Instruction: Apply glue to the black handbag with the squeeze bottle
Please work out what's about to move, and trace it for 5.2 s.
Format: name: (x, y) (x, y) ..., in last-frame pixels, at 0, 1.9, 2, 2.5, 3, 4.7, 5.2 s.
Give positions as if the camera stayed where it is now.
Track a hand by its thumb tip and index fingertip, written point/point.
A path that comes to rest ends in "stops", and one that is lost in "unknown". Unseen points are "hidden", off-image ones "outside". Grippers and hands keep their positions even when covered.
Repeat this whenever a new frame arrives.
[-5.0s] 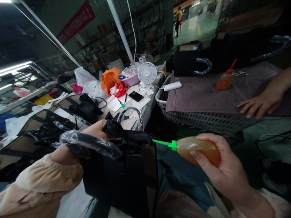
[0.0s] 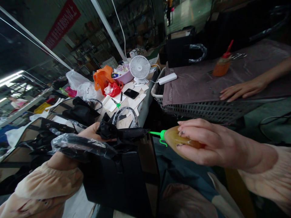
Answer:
glue squeeze bottle with green nozzle: (183, 140) (189, 149) (186, 153) (182, 147) (175, 156) (192, 150) (182, 147)
right hand: (187, 144)/(180, 151) (188, 144)/(189, 140) (185, 147)/(186, 144) (180, 144)/(186, 139) (175, 146)/(173, 147) (188, 150)/(193, 140) (184, 152)/(179, 145)

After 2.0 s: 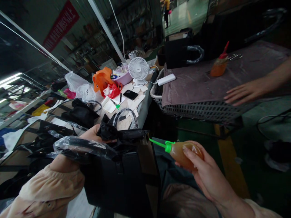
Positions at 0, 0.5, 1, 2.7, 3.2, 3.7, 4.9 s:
glue squeeze bottle with green nozzle: (186, 153) (182, 148) (174, 157) (192, 151) (181, 147) stops
right hand: (184, 147)/(185, 145) (179, 145)/(185, 139) (175, 147)/(172, 148) (187, 151)/(192, 141) (184, 153)/(178, 146) (185, 150)/(179, 146) (185, 149)/(178, 148)

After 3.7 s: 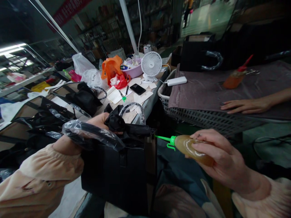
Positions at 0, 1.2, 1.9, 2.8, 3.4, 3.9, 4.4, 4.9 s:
glue squeeze bottle with green nozzle: (192, 149) (190, 150) (188, 160) (188, 168) (189, 171) (188, 181) (184, 188) (186, 190)
right hand: (193, 155)/(191, 150) (193, 154)/(189, 152) (195, 161)/(188, 164) (194, 171)/(186, 172) (196, 176)/(187, 177) (193, 186)/(186, 183) (188, 195)/(183, 187) (190, 196)/(185, 189)

